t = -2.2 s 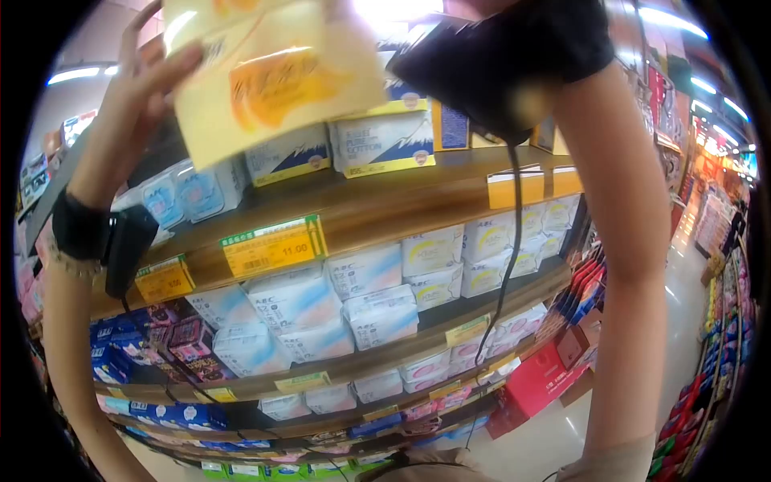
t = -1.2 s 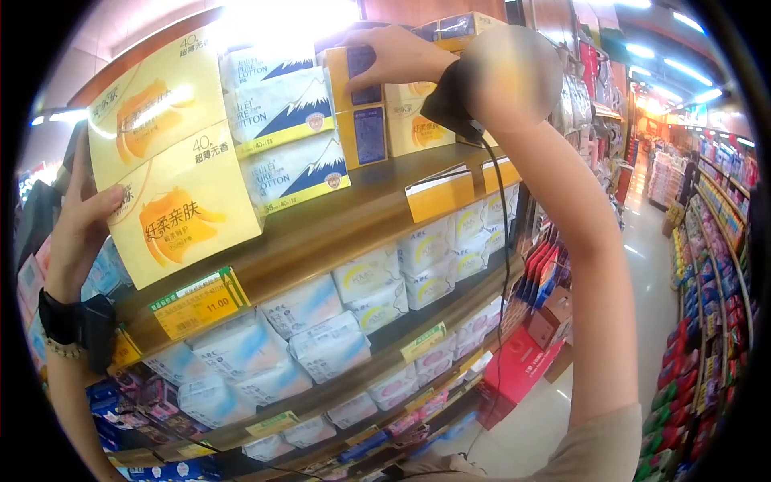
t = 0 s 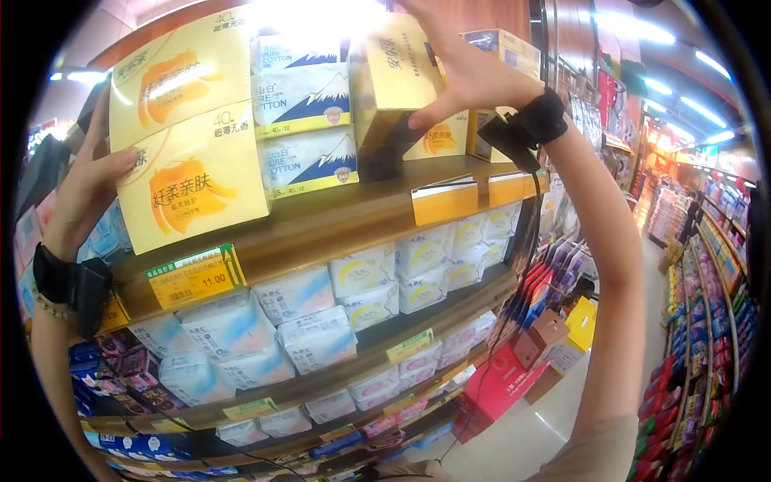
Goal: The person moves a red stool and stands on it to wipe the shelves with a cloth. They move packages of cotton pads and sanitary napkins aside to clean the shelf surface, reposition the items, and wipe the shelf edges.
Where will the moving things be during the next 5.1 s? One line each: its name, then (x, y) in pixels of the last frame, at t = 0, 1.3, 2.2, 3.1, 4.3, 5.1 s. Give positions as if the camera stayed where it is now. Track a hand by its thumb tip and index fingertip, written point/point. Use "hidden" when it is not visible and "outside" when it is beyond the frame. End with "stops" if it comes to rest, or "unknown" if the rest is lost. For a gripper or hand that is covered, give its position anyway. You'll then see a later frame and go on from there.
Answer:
yellow twin pack of panty liners: (187, 135) (188, 134) (189, 139) hidden (469, 32) hidden
yellow twin pack of panty liners: (395, 90) (460, 106) stops
left hand: (141, 144)/(127, 84) (139, 145)/(121, 87) (139, 147)/(136, 109) outside (477, 25)/(439, 25) outside
right hand: (415, 124)/outside (433, 43)/(435, 50) (466, 18)/(470, 33) (531, 55)/(552, 47) (507, 90)/(518, 61) (478, 70)/(476, 43)

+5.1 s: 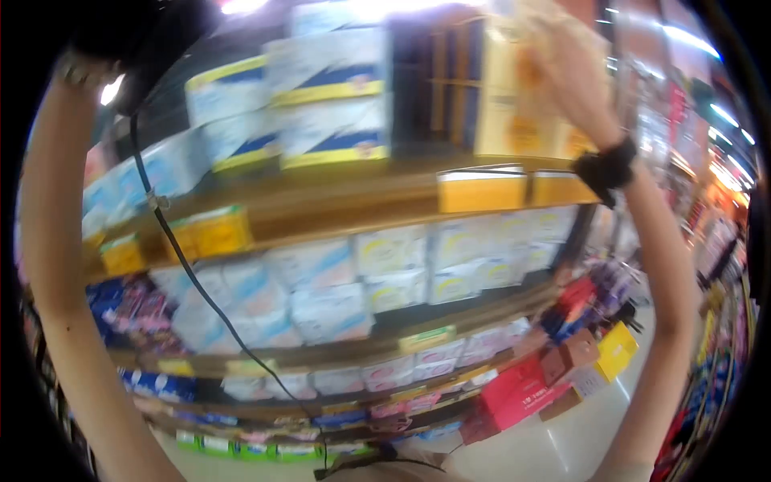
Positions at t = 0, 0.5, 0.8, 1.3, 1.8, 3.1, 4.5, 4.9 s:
white cleaning cloth: hidden (106, 215) (111, 210) (399, 64) (429, 135) hidden (412, 136) (408, 133)
left hand: outside (125, 206)/(124, 155) (104, 208)/(100, 188) (407, 66)/(368, 17) (331, 235)/(331, 145) (317, 241)/(315, 161) (299, 227)/(310, 158) (304, 224)/(308, 156)
right hand: (533, 49)/(531, 19) (341, 2)/outside (327, 16)/outside (411, 2)/(371, 12) (435, 117)/(442, 105) (408, 127)/(412, 118) (440, 143)/(428, 139) (425, 134)/(421, 127)

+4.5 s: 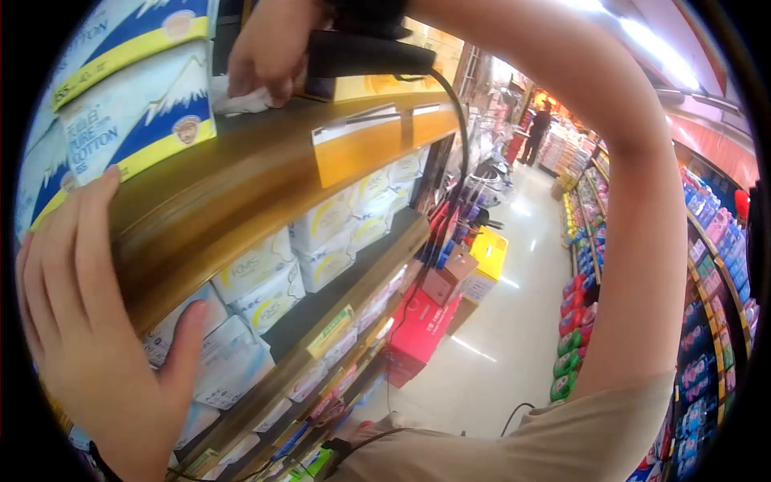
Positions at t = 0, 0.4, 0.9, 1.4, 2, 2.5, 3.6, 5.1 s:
yellow twin pack of panty liners: (390, 62) (390, 62) (390, 62) (390, 62) (390, 62) (390, 62) (390, 62) (375, 6)
white cleaning cloth: (241, 99) (234, 98) (226, 96) (251, 108) (260, 103) (268, 98) (279, 94) (279, 94)
left hand: (136, 298)/(109, 179) (140, 290)/(105, 177) (144, 301)/(99, 176) (140, 299)/(98, 182) (144, 291)/(104, 180) (136, 289)/(104, 179) (155, 301)/(97, 177) (167, 309)/(91, 200)
right hand: (280, 99)/(260, 99) (259, 91)/(249, 86) (238, 92)/(231, 91) (235, 87)/(219, 89) (240, 79)/(236, 77) (256, 71)/(256, 71) (374, 20)/(357, 30) (334, 31)/(377, 65)

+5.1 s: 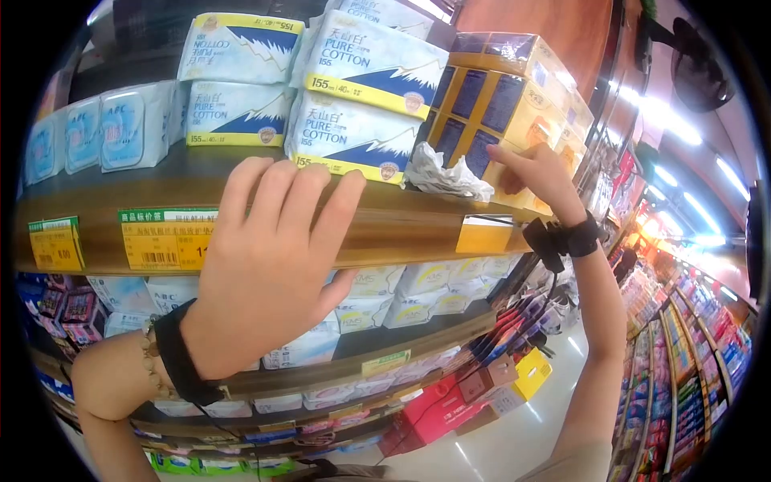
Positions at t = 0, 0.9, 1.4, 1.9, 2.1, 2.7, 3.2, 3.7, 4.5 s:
yellow twin pack of panty liners: (520, 135) (526, 150) stops
white cleaning cloth: (446, 177) (473, 190) (497, 192) (549, 208) (551, 210) (584, 193) (568, 180) (446, 182) (512, 204)
left hand: (334, 265)/(354, 177) (325, 253)/(362, 173) (316, 250)/(359, 171) (317, 248)/(360, 169) (318, 244)/(360, 170) (319, 241)/(359, 170) (326, 251)/(362, 168) (354, 273)/(373, 170) (395, 107)/(340, 101)
right hand: (491, 147)/(510, 181) (502, 184)/(516, 206) (523, 183)/(521, 203) (561, 202)/(559, 212) (564, 203)/(562, 215) (598, 187)/(585, 190) (591, 169)/(574, 168) (456, 171)/(469, 173) (427, 83)/(428, 99)

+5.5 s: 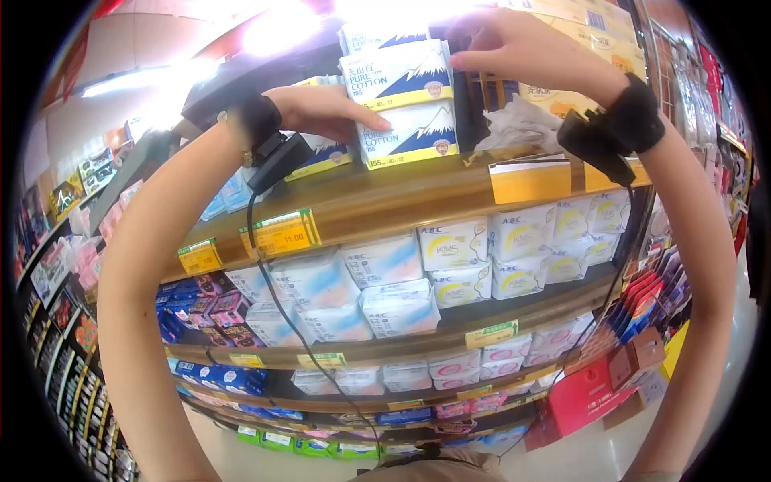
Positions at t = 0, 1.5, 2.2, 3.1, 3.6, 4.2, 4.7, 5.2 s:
white cleaning cloth: (520, 128) (590, 133) stops
tall stack of Pure Cotton packs: (401, 99) (456, 88) stops
left hand: (393, 124)/(395, 114) (410, 119)/(387, 109) (402, 110)/(399, 93) (264, 100)/(253, 77) (277, 139)/(268, 129) (282, 103)/(274, 94) (296, 72)/(289, 43) (303, 97)/(315, 60)
right hand: (461, 63)/(467, 64) (604, 131)/(600, 125) (604, 132)/(601, 123) (604, 132)/(604, 117) (604, 131)/(604, 118) (605, 131)/(605, 117) stops

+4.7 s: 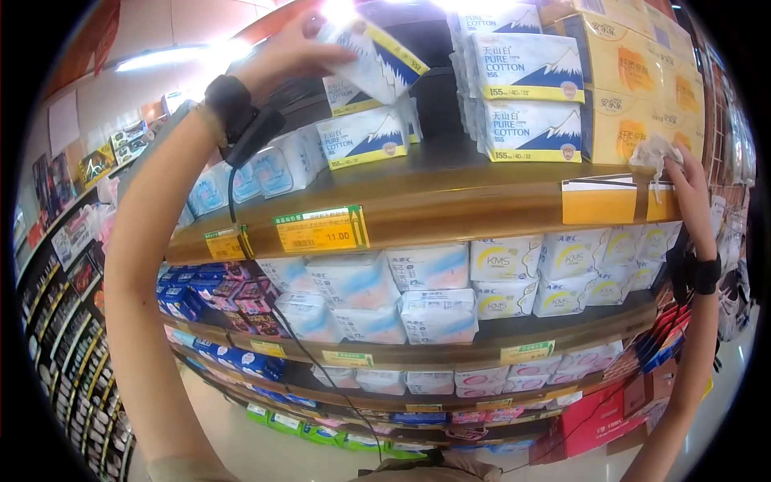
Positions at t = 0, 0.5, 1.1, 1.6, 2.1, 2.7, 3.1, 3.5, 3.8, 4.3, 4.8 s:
white cleaning cloth: (654, 154) (655, 155) (657, 156) (655, 82) (434, 44) (436, 47) (444, 50) (445, 51) (412, 20) (342, 171) (362, 156)
Pure Cotton pack with mountain print: (373, 58) (357, 79) (365, 86) (363, 86) (375, 84) (414, 80) (419, 78) (413, 77) (408, 68) stops
short stack of Pure Cotton packs: (363, 139) (363, 139) (363, 139) (365, 139) (375, 135) (421, 129) (431, 127) (424, 127) (414, 134) (414, 134) hidden
left hand: (350, 51)/(341, 20) (355, 80)/(369, 41) (347, 95)/(341, 72) (323, 137)/(324, 117) (332, 151)/(339, 131) (377, 145)/(382, 121) (383, 133)/(392, 113) (381, 142)/(375, 113) (303, 146)/(305, 113) (265, 187)/(275, 132) (264, 198)/(277, 132)
right hand: (668, 156)/(667, 140) (669, 157)/(668, 139) (672, 157)/(672, 138) (677, 93)/(670, 60) (444, 19)/(449, 14) (452, 37)/(444, 30) (454, 26)/(441, 21) (445, 22)/(448, 15) outside (349, 172)/(365, 164) (356, 147)/(362, 140)

